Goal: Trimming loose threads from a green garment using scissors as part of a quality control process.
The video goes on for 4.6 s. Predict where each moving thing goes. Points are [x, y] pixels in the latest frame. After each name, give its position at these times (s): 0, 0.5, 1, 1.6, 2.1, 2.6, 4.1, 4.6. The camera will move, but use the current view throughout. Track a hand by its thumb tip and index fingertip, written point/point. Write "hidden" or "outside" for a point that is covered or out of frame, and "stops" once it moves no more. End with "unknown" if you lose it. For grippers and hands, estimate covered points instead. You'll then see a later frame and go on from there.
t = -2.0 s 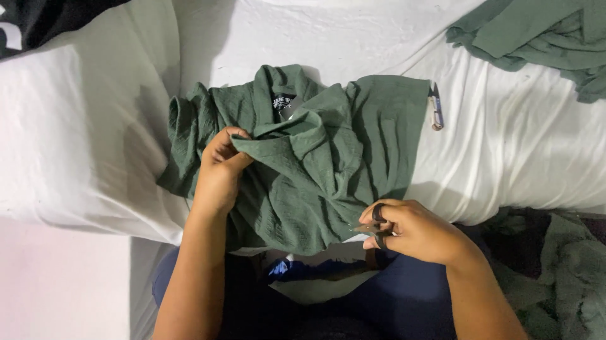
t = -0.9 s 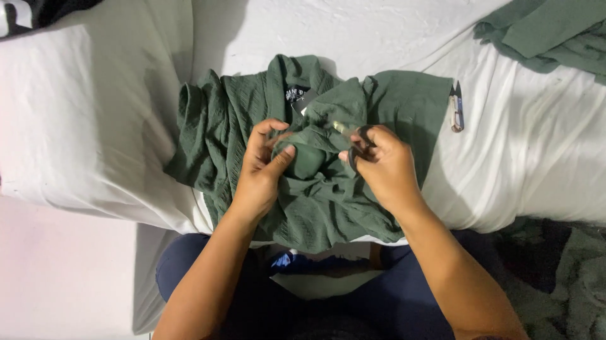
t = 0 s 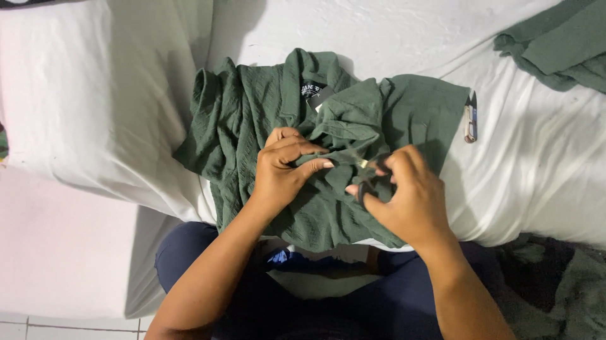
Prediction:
black-handled scissors: [365, 167] [344, 172] [354, 169] [341, 174] [350, 172] [364, 166] [349, 150] [346, 172]
left hand: [331, 162]/[325, 152] [326, 155]/[320, 147] [329, 155]/[321, 145] [322, 157]/[310, 154] [326, 161]/[311, 156] [316, 159]/[319, 151] [327, 169]/[333, 154] [320, 166]/[327, 151]
right hand: [358, 187]/[386, 174] [349, 186]/[369, 184] [353, 182]/[373, 182] [343, 189]/[365, 185] [339, 191]/[359, 185] [346, 182]/[371, 178] [353, 166]/[364, 165] [351, 185]/[372, 170]

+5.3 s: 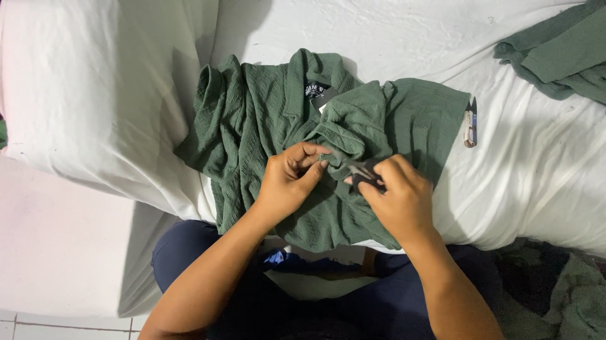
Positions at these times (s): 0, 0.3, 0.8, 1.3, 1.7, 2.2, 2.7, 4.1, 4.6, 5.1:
green collared shirt: [318, 151] [318, 151] [318, 152] [321, 154] [331, 159] [330, 156] [326, 155] [329, 152] stops
black-handled scissors: [355, 170] [353, 171] [356, 170] [386, 172] [422, 162] [463, 155] [363, 160] [386, 162] [398, 154] [401, 153]
left hand: [320, 165]/[328, 152] [321, 164]/[328, 149] [319, 164]/[326, 147] [342, 172]/[342, 163] [328, 160]/[335, 150] [298, 133]/[295, 129] [290, 123]/[295, 130] [278, 153]/[284, 150] [312, 149]/[288, 130] [346, 173]/[352, 150]
right hand: [361, 176]/[376, 176] [356, 180]/[378, 175] [359, 183]/[377, 179] [355, 187]/[375, 175] [394, 165]/[413, 159] [436, 153]/[457, 148] [345, 158]/[359, 143] [352, 165]/[375, 162] [360, 157]/[383, 153] [363, 160]/[384, 151]

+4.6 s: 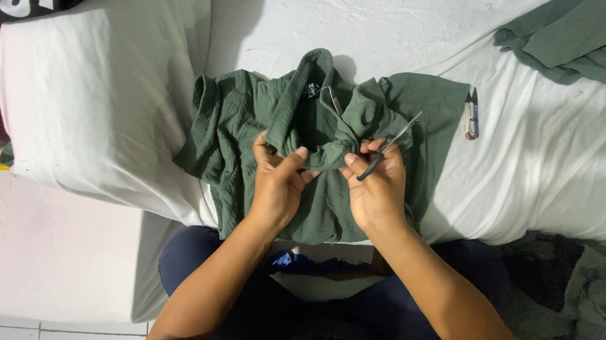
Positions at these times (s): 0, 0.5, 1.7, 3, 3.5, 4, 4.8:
black-handled scissors: [385, 149] [388, 147] [361, 161] [352, 171] [355, 167] [337, 184] [427, 144]
left hand: [299, 149]/[276, 131] [332, 171]/[337, 148] [313, 156]/[318, 149] [309, 156]/[319, 151] [309, 156]/[319, 151] [316, 193]/[325, 169] [224, 119]/[197, 95]
right hand: [348, 154]/[371, 148] [350, 157]/[372, 147] [368, 180]/[384, 165] [358, 189]/[372, 174] [362, 179]/[376, 173] [332, 182]/[347, 168] [390, 150]/[408, 145]

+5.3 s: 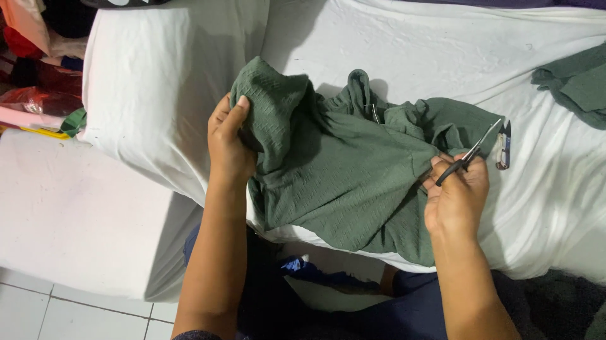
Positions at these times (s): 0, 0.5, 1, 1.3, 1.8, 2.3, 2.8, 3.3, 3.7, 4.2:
green collared shirt: [352, 165] [364, 168] [370, 164] [370, 163] [365, 164] [371, 162] [375, 164] [373, 162] stops
black-handled scissors: [467, 157] [463, 155] [474, 150] [476, 148] [470, 150] [470, 161] [475, 163] [489, 160] [477, 171] [482, 181]
left hand: [245, 96]/[252, 101] [258, 112]/[236, 85] [316, 172]/[317, 159] [319, 157]/[318, 163] [357, 250]/[338, 240] [330, 163]/[333, 154] [372, 186]/[368, 163] [360, 180]/[360, 183] [342, 180]/[340, 185] [353, 189]/[359, 165]
right hand: [433, 158]/[458, 158] [444, 160]/[470, 159] [447, 160]/[471, 155] [447, 159]/[471, 155] [444, 160]/[469, 155] [444, 158]/[476, 157] [425, 164]/[448, 148] [439, 166]/[452, 160] [439, 157]/[482, 160] [433, 168]/[469, 170]

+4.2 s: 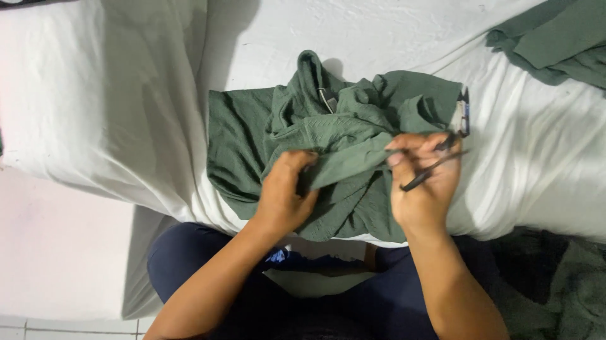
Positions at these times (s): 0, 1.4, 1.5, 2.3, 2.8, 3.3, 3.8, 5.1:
green collared shirt: [327, 151] [327, 150] [327, 150] [332, 156] [336, 154] [338, 155] [342, 160] [344, 177]
black-handled scissors: [436, 161] [493, 142] [488, 145] [401, 135] [398, 124] [437, 125] [421, 134] [434, 130]
left hand: [314, 181]/[314, 157] [304, 173]/[306, 187] [303, 172]/[306, 187] [299, 139]/[295, 119] [356, 124]/[360, 101] [335, 136]/[341, 121] [301, 187]/[307, 170] [280, 147]/[250, 112]
right hand: [388, 152]/[422, 150] [434, 153]/[452, 139] [428, 159]/[444, 142] [382, 143]/[404, 133] [386, 129]/[409, 123] [400, 121]/[425, 119] [399, 155]/[429, 130] [404, 143]/[437, 137]

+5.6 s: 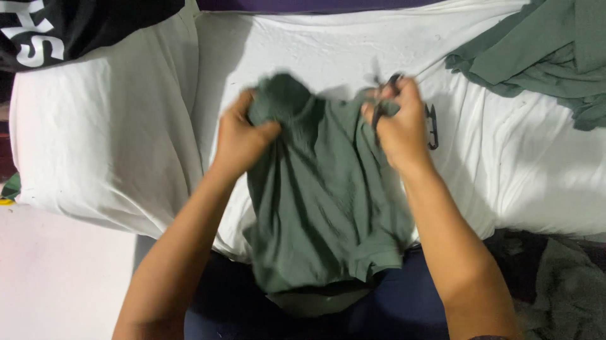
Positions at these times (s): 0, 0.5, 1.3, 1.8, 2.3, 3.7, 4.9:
green collared shirt: [324, 184] [313, 129] [299, 155] [303, 152] [302, 152] [315, 166] [304, 155]
black-handled scissors: [383, 94] [415, 93] [378, 149] [380, 151] [382, 148] [389, 140] [383, 125]
left hand: [273, 128]/[266, 102] [242, 133]/[232, 99] [328, 161]/[337, 162] [334, 192]/[329, 176] [328, 184]/[325, 186] [283, 163]/[261, 153] [239, 154]/[231, 125]
right hand: [365, 106]/[388, 95] [374, 102]/[395, 97] [349, 153]/[368, 148] [348, 152]/[368, 146] [350, 152]/[372, 146] [364, 156]/[394, 140] [364, 140]/[392, 121]

